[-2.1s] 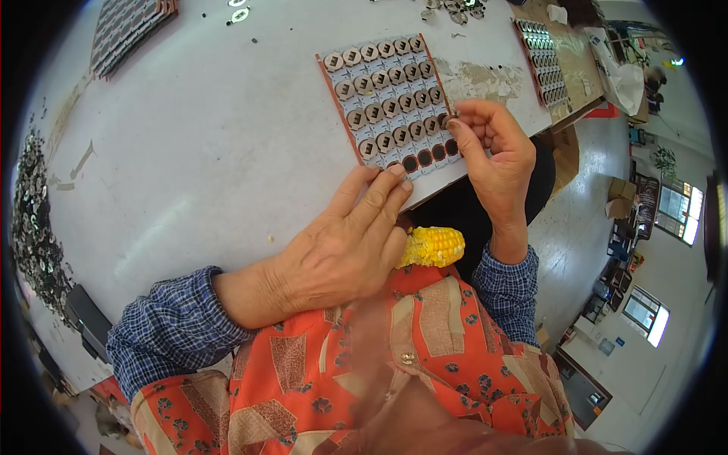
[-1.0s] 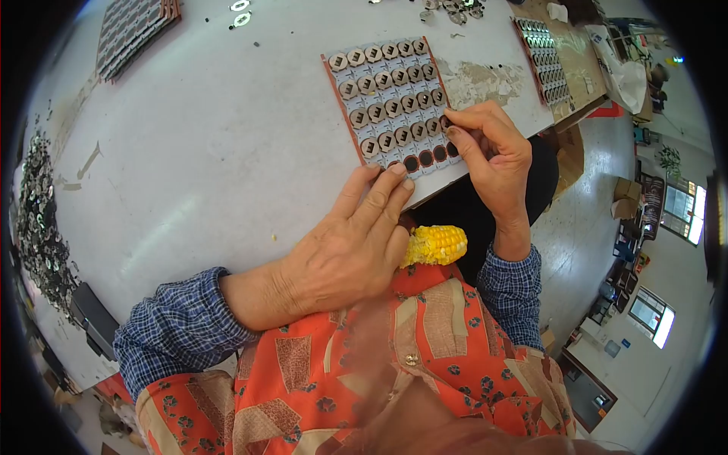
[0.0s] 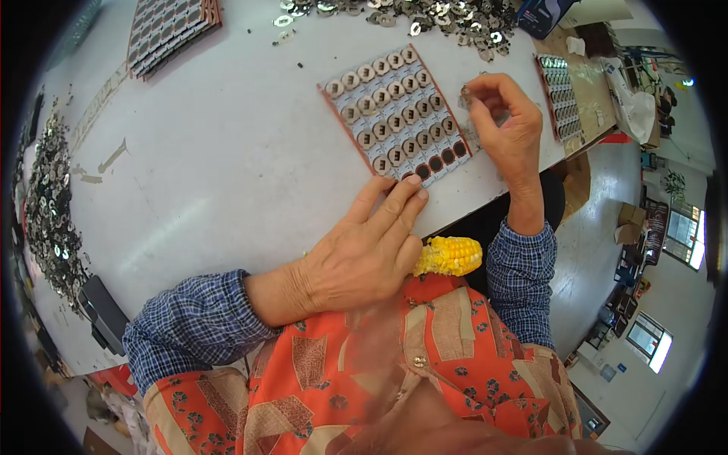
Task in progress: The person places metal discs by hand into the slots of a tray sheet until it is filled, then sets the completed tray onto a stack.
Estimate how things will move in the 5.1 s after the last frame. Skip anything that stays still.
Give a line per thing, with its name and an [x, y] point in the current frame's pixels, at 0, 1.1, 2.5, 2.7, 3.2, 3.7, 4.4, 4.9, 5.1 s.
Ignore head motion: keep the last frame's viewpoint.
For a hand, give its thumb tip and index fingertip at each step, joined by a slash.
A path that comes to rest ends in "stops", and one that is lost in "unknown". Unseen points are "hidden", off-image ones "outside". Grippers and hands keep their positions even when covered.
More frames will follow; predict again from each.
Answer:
partly eaten corn cob: [447, 257] [400, 92] [401, 120] [399, 125] [399, 122] [394, 115] [389, 104] [400, 106] [403, 107]
small metal disc: [465, 93] [391, 181] stops
small metal disc: hidden hidden hidden hidden [475, 103] [475, 103] [461, 95] [426, 170] [404, 177]
left hand: [401, 252]/[389, 246] [366, 136]/[358, 78] [369, 153]/[373, 102] [371, 153]/[366, 112] [366, 140]/[366, 111] [370, 136]/[371, 105] [365, 133]/[363, 97] [374, 149]/[374, 87] [372, 150]/[375, 89]
right hand: [475, 101]/[466, 85] [397, 180]/[400, 171] [484, 112]/[483, 94] [480, 52]/[478, 38] [488, 103]/[485, 91] [495, 129]/[489, 110] [469, 102]/[470, 98] [442, 176]/[431, 166] [420, 188]/[410, 182]

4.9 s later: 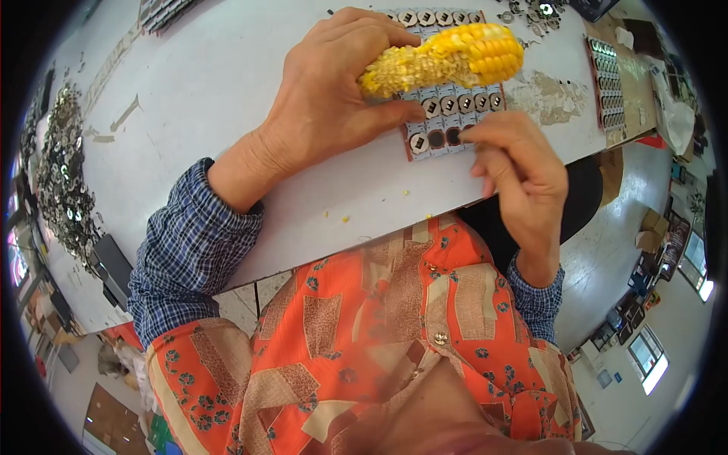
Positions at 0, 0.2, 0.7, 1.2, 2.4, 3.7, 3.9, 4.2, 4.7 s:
partly eaten corn cob: [442, 63] [445, 64] [445, 72] [443, 71] [442, 88] [446, 90] [446, 91] [447, 102] [443, 100]
small metal disc: [466, 135] [441, 141] [429, 141] [437, 139] [440, 142] stops
small metal disc: hidden hidden hidden hidden [512, 59] [461, 141] stops
left hand: [410, 106]/[414, 38] [407, 107]/[415, 41] [412, 112]/[413, 51] [404, 107]/[406, 52] [398, 113]/[412, 62] [408, 117]/[392, 83] [408, 117]/[392, 83] [403, 122]/[387, 87] [398, 122]/[382, 92]
right hand: [482, 145]/[472, 132] [456, 155]/[446, 146] [444, 147]/[434, 139] [443, 147]/[447, 137] [463, 139]/[463, 130] [466, 146]/[467, 133] [466, 143]/[467, 135] [463, 148]/[462, 137] [519, 72]/[518, 57]

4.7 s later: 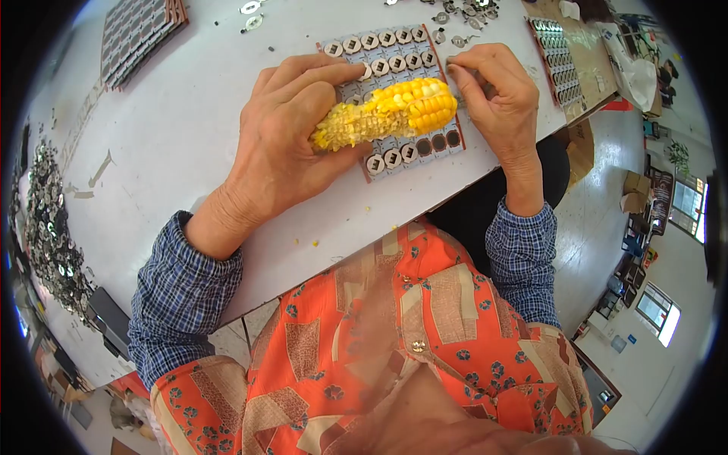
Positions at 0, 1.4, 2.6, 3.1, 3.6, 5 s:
partly eaten corn cob: [386, 114] [388, 114] [385, 121] [387, 120] [387, 121] [374, 135]
small metal disc: [450, 64] [423, 145] stops
small metal disc: hidden hidden [458, 132] [441, 141] stops
left hand: [348, 143]/[326, 119] [353, 140]/[325, 119] [348, 144]/[322, 125] [351, 141]/[322, 125] [351, 141]/[323, 123] [332, 154]/[306, 140]
right hand: [461, 70]/[456, 55] [433, 153]/[432, 146] [473, 143]/[461, 127] [453, 145]/[450, 138] [452, 147]/[451, 139] [493, 56]/[487, 56]

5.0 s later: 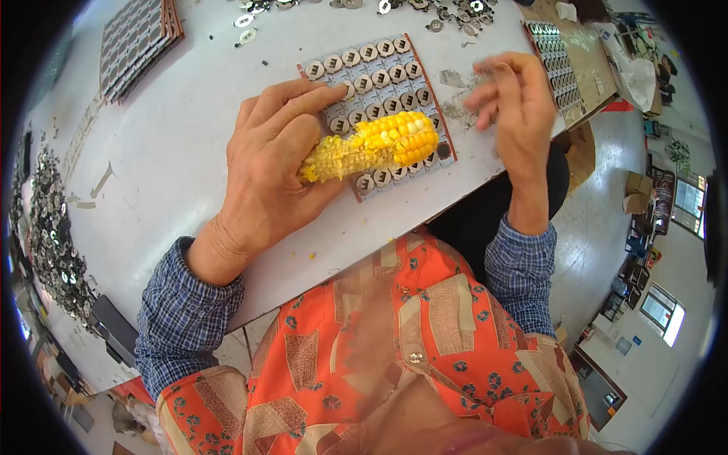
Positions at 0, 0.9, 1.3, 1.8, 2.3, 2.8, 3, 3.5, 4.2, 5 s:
partly eaten corn cob: [370, 148] [374, 137] [375, 137] [374, 137] [376, 139] [375, 138] [375, 140] [337, 90] [321, 43] [267, 26]
red-edged tray sheet: [379, 111] [379, 111] [379, 111] [379, 111] [379, 111] [379, 111] [379, 111] [379, 111] [376, 138] [527, 94]
left hand: [328, 167]/[302, 154] [337, 159]/[312, 145] [340, 158]/[311, 146] [341, 158]/[307, 148] [342, 158]/[308, 148] [338, 159]/[307, 149] [337, 161]/[307, 149] [344, 134]/[330, 100] [345, 93]/[333, 82] [304, 57]/[298, 55]
right hand: [489, 64]/[482, 63] [467, 152]/[441, 106] [463, 147]/[438, 94] [459, 142]/[417, 101] [457, 151]/[458, 123] [450, 160]/[456, 146] [447, 161]/[452, 148] [416, 156]/[464, 106] [398, 145]/[441, 78] [517, 127]/[529, 124]

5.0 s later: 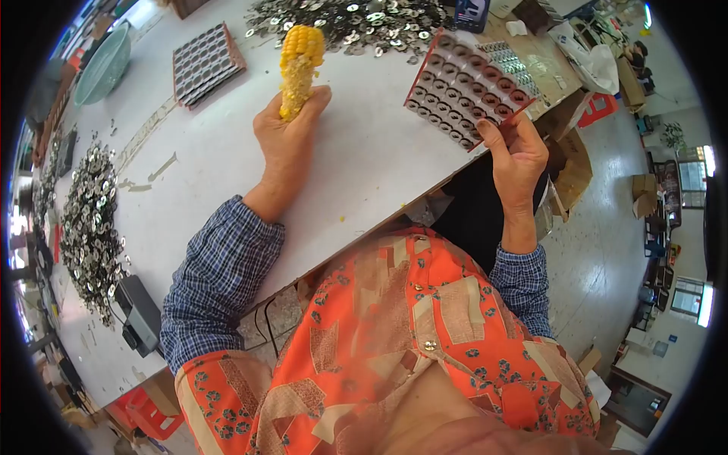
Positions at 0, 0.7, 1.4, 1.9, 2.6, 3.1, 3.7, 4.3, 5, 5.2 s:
partly eaten corn cob: [299, 72] [312, 86] [298, 97] stops
red-edged tray sheet: [468, 91] [523, 88] [545, 76] [552, 69] stops
red-edged tray sheet: [513, 64] [513, 64] [513, 64] [525, 65] [548, 53] [553, 53] [520, 64] [538, 67] [498, 94] [502, 85]
red-edged tray sheet: hidden hidden [502, 87] [499, 88] [503, 84] [523, 83] [494, 105] [512, 84] [472, 117] [462, 119]
left hand: [324, 92]/[320, 93] [332, 108]/[328, 104] [322, 119]/[320, 113] [323, 120]/[319, 114] [322, 119]/[317, 114] [320, 120]/[317, 115] [322, 119]/[319, 115] [321, 120]/[319, 115] stops
right hand: [477, 123]/[487, 120] [541, 75]/[536, 77] [559, 72]/[555, 80] [527, 76]/[541, 72] [536, 83]/[553, 69] [552, 86]/[556, 78] [530, 100]/[528, 87] [528, 102]/[528, 88] [511, 110]/[512, 102] [516, 100]/[524, 88]

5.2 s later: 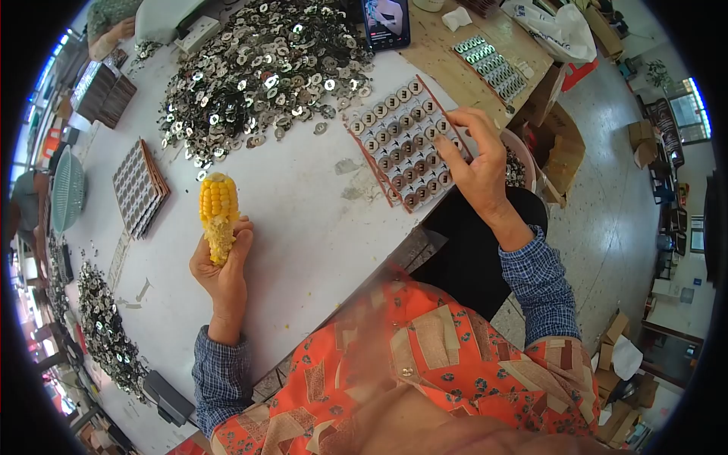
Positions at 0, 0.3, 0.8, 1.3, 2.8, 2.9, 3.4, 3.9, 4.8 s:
partly eaten corn cob: [218, 216] [218, 218] [217, 219] [218, 218] [216, 222] [216, 223] [217, 224] [219, 231] [225, 237]
red-edged tray sheet: [491, 68] [491, 68] [491, 68] [491, 68] [491, 68] [491, 68] [492, 65] [518, 16] outside
red-edged tray sheet: [409, 143] [382, 217] [381, 238] [400, 156] [487, 67] [484, 70] [486, 66] [512, 18] outside
red-edged tray sheet: [404, 142] [404, 142] [404, 142] [404, 142] [486, 71] [482, 73] [484, 68] [510, 20] outside
right hand: [444, 130]/[453, 113] [420, 223]/[427, 202] [406, 245]/[412, 220] [425, 153]/[443, 139] [507, 65]/[507, 59] [501, 71]/[506, 66] [499, 67]/[503, 50] [530, 18]/outside outside

